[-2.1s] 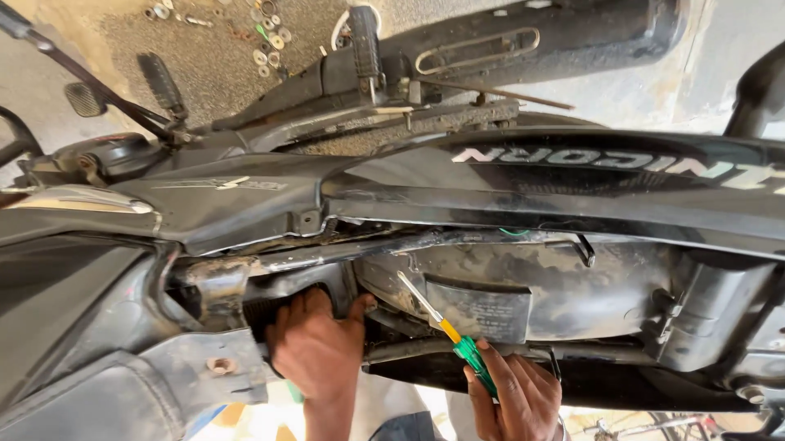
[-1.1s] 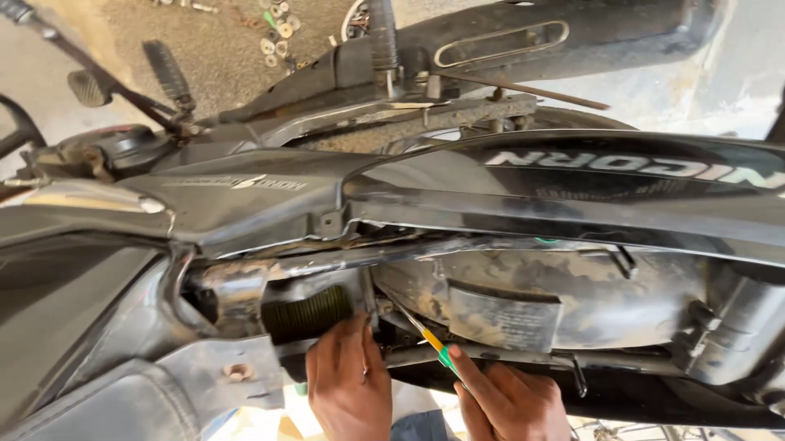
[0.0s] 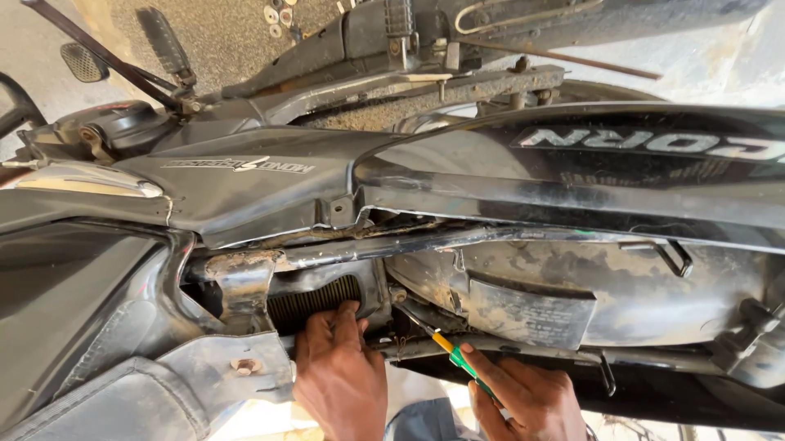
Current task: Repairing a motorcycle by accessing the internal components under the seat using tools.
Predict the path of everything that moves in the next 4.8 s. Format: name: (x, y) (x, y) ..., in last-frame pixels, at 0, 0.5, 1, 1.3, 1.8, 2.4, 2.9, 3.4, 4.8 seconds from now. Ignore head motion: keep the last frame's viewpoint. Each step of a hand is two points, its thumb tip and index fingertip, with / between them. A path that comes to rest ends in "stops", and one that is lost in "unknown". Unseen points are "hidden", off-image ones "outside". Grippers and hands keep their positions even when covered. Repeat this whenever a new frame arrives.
green and yellow screwdriver: (454, 353) (463, 349) (454, 355) (451, 347) (458, 353) (463, 347) (467, 328) (460, 326) (452, 343)
gray plastic air filter cover: (325, 300) (324, 292) (325, 294) (326, 290) (316, 298) (309, 282) (307, 297) (310, 297) (325, 295)
left hand: (359, 327)/(355, 304) (358, 321)/(351, 299) (356, 322)/(351, 303) (357, 317)/(353, 301) (357, 306)/(341, 298) (354, 305)/(344, 296) (371, 285)/(345, 291) (368, 286)/(348, 291) (379, 331)/(353, 305)
right hand: (477, 385)/(467, 343) (484, 385)/(478, 341) (479, 391)/(468, 346) (471, 385)/(465, 338) (471, 389)/(472, 345) (475, 385)/(481, 340) (479, 363)/(479, 317) (474, 357)/(470, 319) (470, 370)/(468, 334)

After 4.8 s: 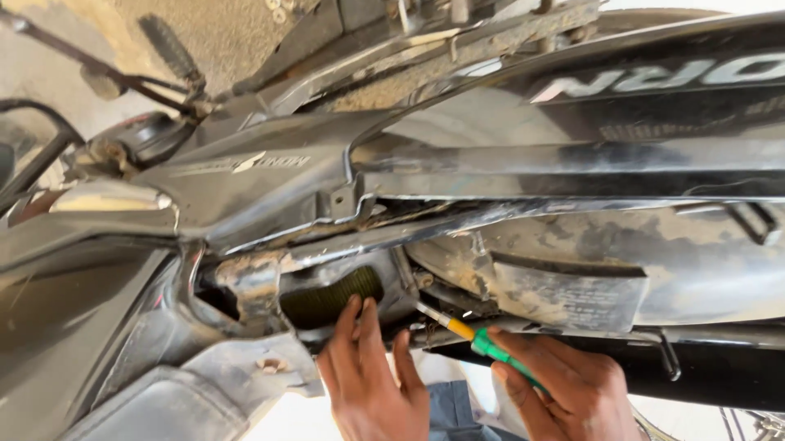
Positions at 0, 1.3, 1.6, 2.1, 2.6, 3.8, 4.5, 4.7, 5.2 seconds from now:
green and yellow screwdriver: (478, 339) (428, 336) (486, 337) (478, 391) (220, 396) (484, 348) (467, 323) (458, 321) (434, 329)
gray plastic air filter cover: (343, 294) (348, 310) stops
left hand: (400, 328)/(369, 303) (357, 378)/(340, 379) (362, 366)/(344, 368) (343, 373)/(322, 375) (333, 386)/(318, 386) (436, 370)/(415, 352) (461, 343)/(455, 305) (431, 300)/(452, 269) (411, 282)/(435, 273)
right hand: (500, 369)/(496, 329) (447, 369)/(448, 328) (501, 372)/(518, 328) (522, 430)/(495, 387) (237, 434)/(223, 403) (504, 395)/(510, 355) (497, 369)/(492, 334) (486, 369)/(475, 332) (451, 376)/(451, 338)

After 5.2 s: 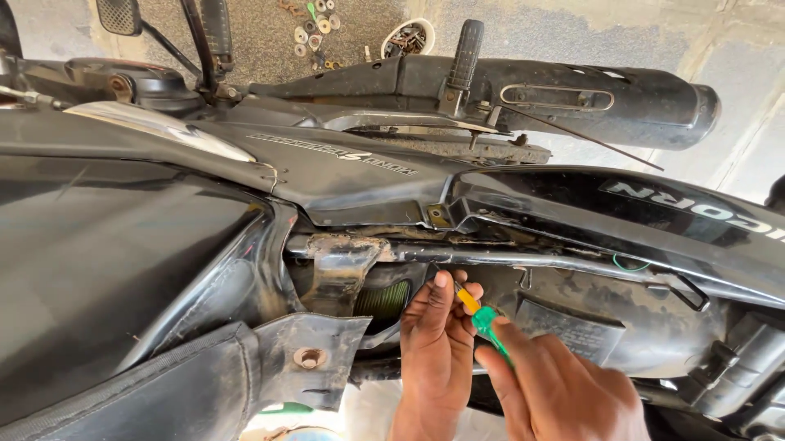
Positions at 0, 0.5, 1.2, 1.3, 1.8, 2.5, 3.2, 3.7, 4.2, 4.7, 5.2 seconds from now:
green and yellow screwdriver: (481, 316) (493, 332) (519, 309) (523, 315) (526, 318) (521, 289) (499, 307) (491, 319) (488, 309) (490, 317) (492, 319)
gray plastic air filter cover: (383, 300) (383, 300) (378, 289) (374, 292) (379, 285) (382, 284) (371, 282) stops
left hand: (439, 281)/(458, 278) (436, 291)/(456, 293) (415, 284)/(394, 289) (404, 278)/(395, 288) (380, 264)/(389, 287) (359, 261)/(373, 280) (441, 294)/(445, 281) (454, 276)/(470, 272) (468, 301)/(487, 287) (468, 301)/(506, 304) (473, 311)/(509, 315)
right hand: (488, 357)/(502, 322) (512, 386)/(523, 332) (536, 342)/(548, 315) (540, 349)/(553, 320) (542, 349)/(557, 322) (539, 318)/(549, 290) (520, 349)/(525, 311) (523, 327)/(502, 337) (504, 310)/(510, 349) (504, 314)/(506, 345) (504, 326)/(506, 363)

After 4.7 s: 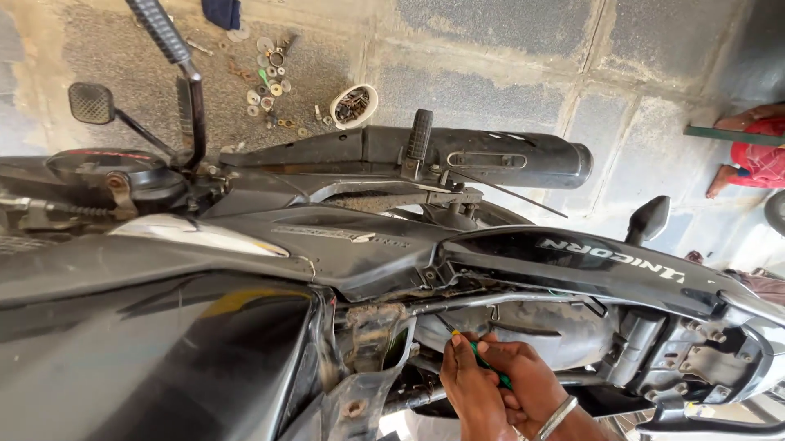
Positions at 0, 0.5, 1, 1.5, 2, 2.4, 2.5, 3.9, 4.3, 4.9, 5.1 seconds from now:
green and yellow screwdriver: (472, 348) (473, 348) (465, 347) (474, 353) (471, 355) (471, 354) (474, 358) (433, 326) (381, 315) (412, 337) (410, 346)
left hand: (455, 338)/(480, 335) (458, 344)/(483, 343) (468, 357)/(473, 336) (441, 323)/(463, 325) (446, 333)/(472, 336) (467, 347)/(497, 364) (469, 349)/(498, 366) unknown
right hand: (483, 345)/(488, 369) (482, 352)/(488, 380) (477, 356)/(473, 359) (478, 363)/(477, 362) (489, 356)/(483, 381) (506, 370)/(490, 367) (507, 379)/(497, 371) (439, 354)/(444, 356) (412, 347)/(419, 356) (437, 383)/(445, 380) (440, 388)/(449, 381)

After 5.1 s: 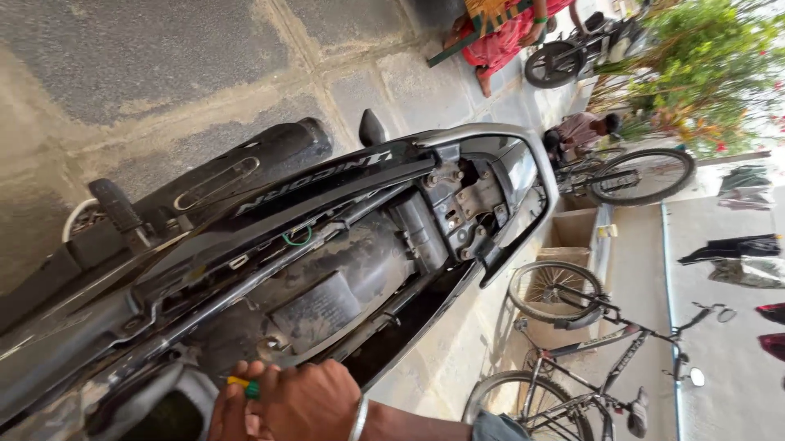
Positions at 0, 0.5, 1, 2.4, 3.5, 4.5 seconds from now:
green and yellow screwdriver: (251, 388) (294, 423) (284, 426) outside outside (293, 431)
left hand: (243, 401)/(245, 375) (277, 422)/(287, 401) (272, 433)/(284, 414) outside/(320, 422) outside/(283, 436) (275, 433)/(299, 408)
right hand: (266, 408)/(286, 391) (314, 435)/(299, 405) outside/(285, 419) outside outside outside/(305, 422)

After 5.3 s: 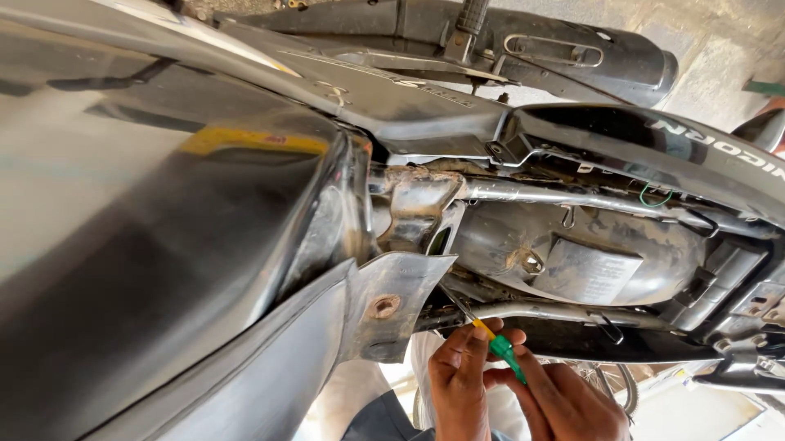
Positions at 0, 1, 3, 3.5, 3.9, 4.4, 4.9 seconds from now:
green and yellow screwdriver: (497, 343) (501, 342) hidden (497, 338) (484, 351) (477, 344) (479, 337)
right hand: (509, 384)/(518, 340) (545, 404)/(571, 365) unknown

